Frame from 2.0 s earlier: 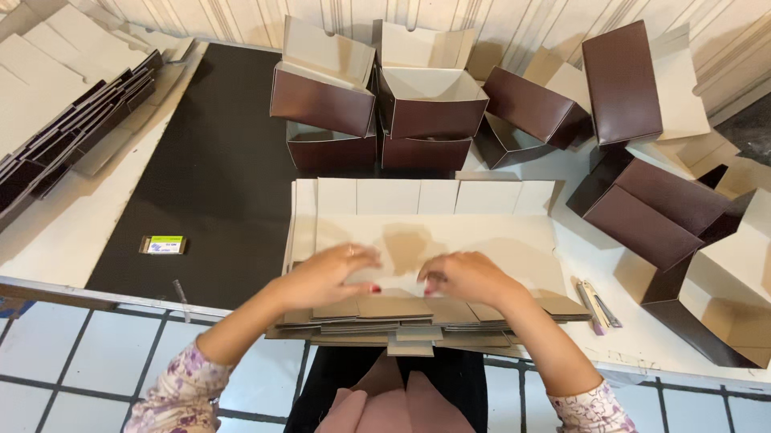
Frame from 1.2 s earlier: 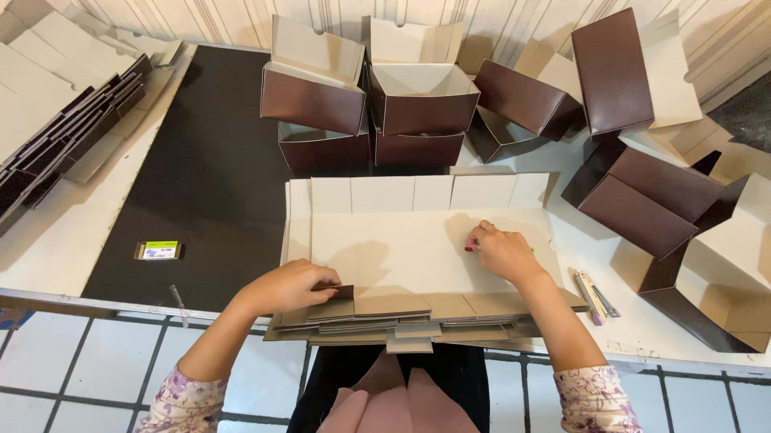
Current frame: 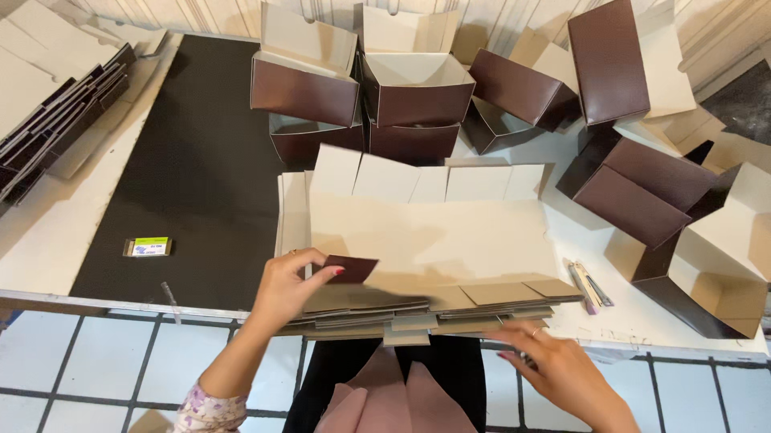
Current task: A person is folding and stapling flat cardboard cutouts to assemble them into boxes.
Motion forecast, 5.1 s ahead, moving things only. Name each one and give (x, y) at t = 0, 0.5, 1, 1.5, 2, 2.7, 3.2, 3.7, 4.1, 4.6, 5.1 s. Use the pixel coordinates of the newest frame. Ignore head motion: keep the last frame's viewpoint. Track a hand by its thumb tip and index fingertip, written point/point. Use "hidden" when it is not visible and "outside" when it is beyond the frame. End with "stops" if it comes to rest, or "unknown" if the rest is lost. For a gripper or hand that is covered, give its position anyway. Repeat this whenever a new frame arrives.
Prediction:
metal stapler with green tips: (526, 358) (541, 308) (575, 335) (539, 322) (496, 312) (492, 315) (482, 289) (492, 284) (482, 294) (493, 297) (614, 257)
brown and cream cardboard box cutout: (431, 235) (432, 226) (509, 263) (522, 243) (470, 230) (484, 223) (477, 223) (465, 219) (472, 212) (466, 209) (475, 228)
left hand: (339, 275)/(324, 283) (329, 261)/(323, 251) (396, 307)/(381, 310) (402, 345)/(400, 354) (438, 295)/(438, 290) (456, 296)/(451, 302) (460, 308)/(453, 318) (431, 306)/(430, 291) (445, 314)/(446, 318) (439, 310)/(432, 315) (382, 281)/(390, 281)
right hand: (504, 360)/(489, 338) (478, 282)/(465, 291) (565, 307)/(580, 314) (522, 310)/(522, 299) (473, 297)/(468, 295) (463, 316)/(469, 300) (460, 281)/(482, 294) (474, 272)/(487, 296) (470, 290)/(456, 304) (491, 285)/(477, 294) (589, 243)/(609, 238)

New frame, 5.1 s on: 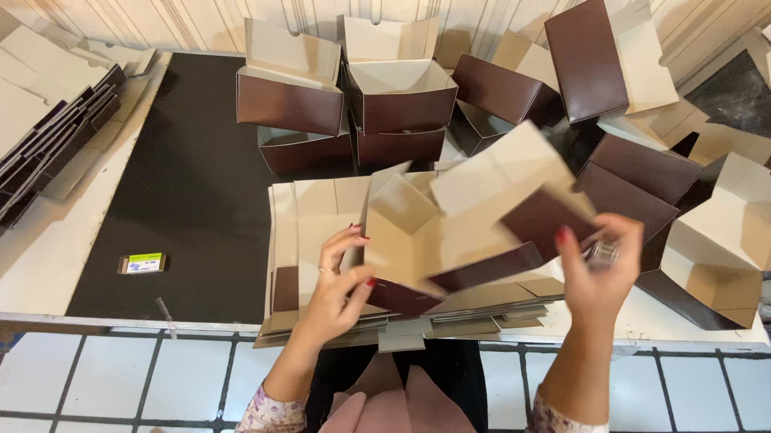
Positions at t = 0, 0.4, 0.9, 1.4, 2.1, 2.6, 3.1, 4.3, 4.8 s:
metal stapler with green tips: (600, 251) (535, 311) (516, 289) (576, 302) (551, 313) (508, 295) (510, 318) (564, 319) (534, 263)
brown and cream cardboard box cutout: (464, 229) (435, 236) (436, 240) (426, 239) (480, 240) (476, 244) (495, 230) (449, 242) (439, 224)
left hand: (372, 285)/(381, 284) (397, 285)/(405, 260) (478, 302)/(476, 302) (461, 296)/(464, 303) (371, 250)/(363, 209) (446, 320)/(441, 307) (466, 316)/(456, 331) (336, 206)/(342, 184) (439, 252)/(448, 234)
right hand: (575, 239)/(594, 233) (503, 292)/(500, 292) (499, 302)/(501, 293) (618, 286)/(579, 279) (548, 328)/(540, 314) (498, 285)/(502, 272) (525, 338)/(491, 321) (511, 312)/(510, 326) (503, 253)/(539, 223)

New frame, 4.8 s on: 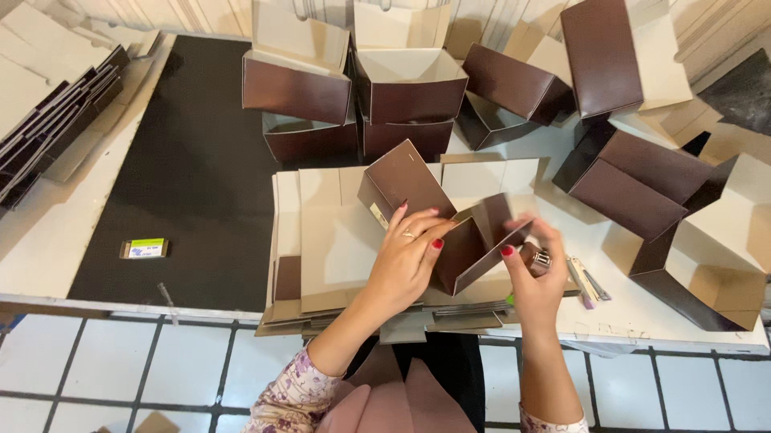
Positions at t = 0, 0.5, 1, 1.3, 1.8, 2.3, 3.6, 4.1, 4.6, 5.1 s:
metal stapler with green tips: (538, 261) (543, 265) (549, 280) (547, 239) (514, 211) (487, 223) hidden (506, 214) outside (427, 248)
brown and cream cardboard box cutout: (443, 219) (447, 224) (448, 229) (451, 228) (448, 226) (441, 227) (493, 262) (442, 206) (428, 36) (410, 35)
brown and cream cardboard box cutout: (349, 238) (349, 238) (349, 238) (349, 238) (349, 238) (349, 238) (349, 238) (349, 238) (412, 238) (416, 232)
left hand: (443, 247)/(453, 229) (475, 262)/(472, 244) (483, 271)/(482, 259) (485, 272)/(484, 262) (486, 272)/(485, 257) (498, 291)/(478, 260) (426, 326)/(445, 265) (378, 260)/(378, 240) (380, 307)/(387, 304) (382, 275)/(385, 275)
right hand: (508, 250)/(546, 220) (515, 260)/(525, 240) (534, 270)/(531, 269) (569, 232)/(532, 239) (485, 209)/(517, 241) (463, 225)/(495, 263) (419, 251)/(434, 233) (483, 221)/(484, 211) outside (417, 263)/(410, 255)

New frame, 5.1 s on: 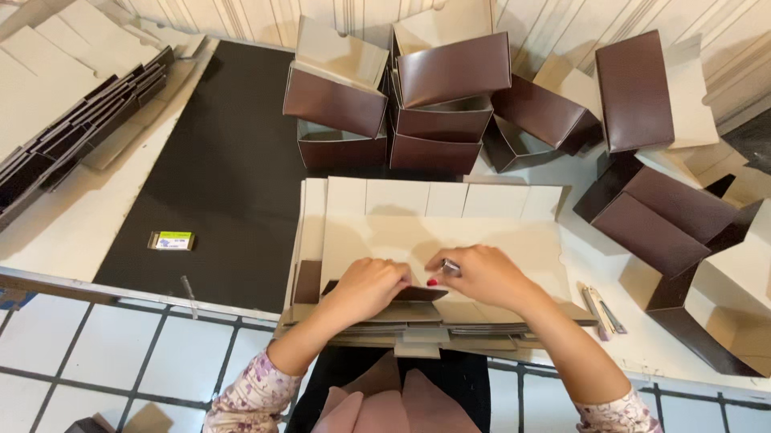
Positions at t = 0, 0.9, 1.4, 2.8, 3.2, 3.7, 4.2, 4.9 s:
metal stapler with green tips: (451, 267) (523, 319) (593, 304) (514, 306) (514, 333) (520, 342) (508, 322) (492, 300)
brown and cream cardboard box cutout: (440, 250) (445, 231) (493, 264) (509, 267) (487, 252) (488, 243) (492, 237) (474, 236)
left hand: (402, 290)/(405, 290) (334, 261)/(303, 232) (410, 312)/(397, 311) (406, 299)/(420, 297) (425, 303)/(439, 292) (452, 310)/(445, 316) (468, 322)/(465, 325) (451, 326)/(450, 297)
right hand: (440, 280)/(433, 273) (491, 293)/(493, 298) (504, 295)/(502, 296) (504, 300)/(512, 308) (487, 320)/(478, 306) (512, 340)/(526, 345) (482, 323)/(485, 317) (480, 288)/(488, 306)

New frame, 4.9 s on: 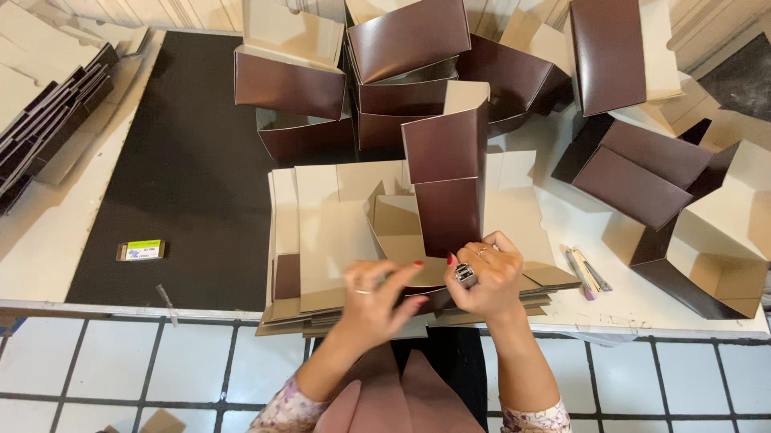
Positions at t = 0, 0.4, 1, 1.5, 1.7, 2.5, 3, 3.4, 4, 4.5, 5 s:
metal stapler with green tips: (465, 274) (470, 278) (452, 280) (579, 187) (574, 214) (533, 279) (498, 268) (579, 247) (590, 270) (470, 318) (509, 298)
brown and cream cardboard box cutout: (442, 210) (450, 206) (444, 201) (461, 215) (450, 222) (429, 222) (429, 223) (429, 219) (469, 220) (475, 230) (472, 225)
left hand: (425, 305)/(422, 276) (418, 305)/(415, 308) (432, 309)/(424, 317) (395, 298)/(384, 294) (382, 283)/(374, 282) (476, 285)/(475, 280) (477, 283)/(475, 288) (437, 302)/(447, 303) (352, 246)/(349, 226) (421, 274)/(418, 265) (453, 307)/(445, 312)
right hand: (451, 264)/(462, 281) (440, 269)/(453, 285) (425, 270)/(446, 299) (543, 180)/(572, 149) (538, 205)/(560, 189) (554, 301)/(512, 268) (484, 249)/(494, 271) (587, 227)/(585, 188) (586, 242)/(589, 254) (465, 288)/(458, 281) (536, 346)/(483, 294)

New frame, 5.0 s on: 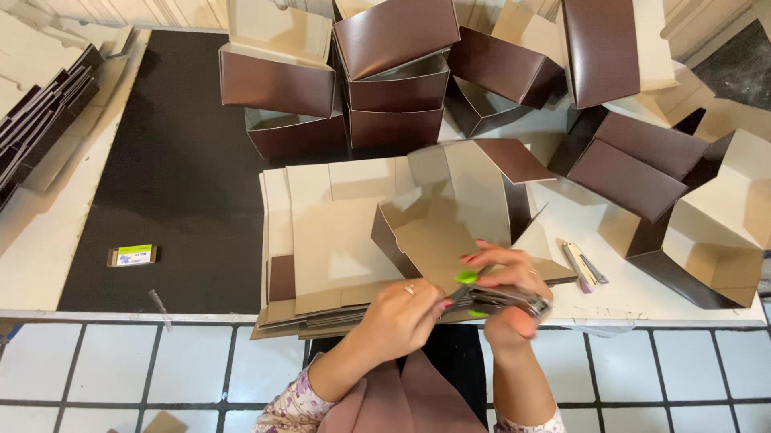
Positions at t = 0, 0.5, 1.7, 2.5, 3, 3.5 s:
metal stapler with green tips: (502, 297) (492, 297) (517, 263) (540, 249) (511, 195) (481, 188)
brown and cream cardboard box cutout: (464, 223) (464, 215) (417, 212) stops
left hand: (447, 306)/(439, 311) (452, 312)/(442, 325) (434, 253)/(417, 225) (457, 254)/(455, 238) stops
right hand: (529, 346)/(476, 293) (465, 277)/(472, 302) (486, 256)/(536, 226) (544, 244)/(529, 240) (498, 188)/(488, 202) (460, 197)/(489, 221)

